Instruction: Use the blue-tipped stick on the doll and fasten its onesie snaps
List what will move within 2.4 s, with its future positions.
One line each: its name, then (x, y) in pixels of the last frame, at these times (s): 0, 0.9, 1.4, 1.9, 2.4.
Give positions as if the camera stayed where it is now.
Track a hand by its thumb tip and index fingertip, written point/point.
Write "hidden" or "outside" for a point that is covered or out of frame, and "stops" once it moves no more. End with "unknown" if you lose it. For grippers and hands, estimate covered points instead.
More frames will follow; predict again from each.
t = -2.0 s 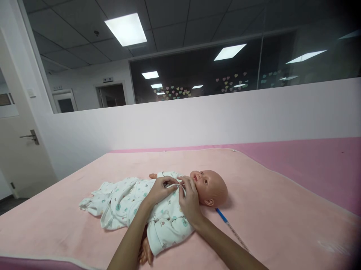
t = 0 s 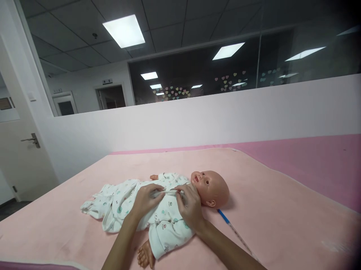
blue-tipped stick: (235, 231) (235, 231) (235, 231) (233, 228) (225, 214)
white patterned onesie: (146, 208) (143, 197) (146, 206) (150, 205) (146, 207)
left hand: (163, 193)/(165, 190) (150, 202)/(153, 201) (149, 199)/(151, 200) (184, 184)/(186, 183) (173, 176)/(174, 177)
right hand: (179, 193)/(176, 191) (181, 192)/(178, 193) (181, 193)/(179, 193) (232, 228)/(231, 227) (228, 212)/(225, 211)

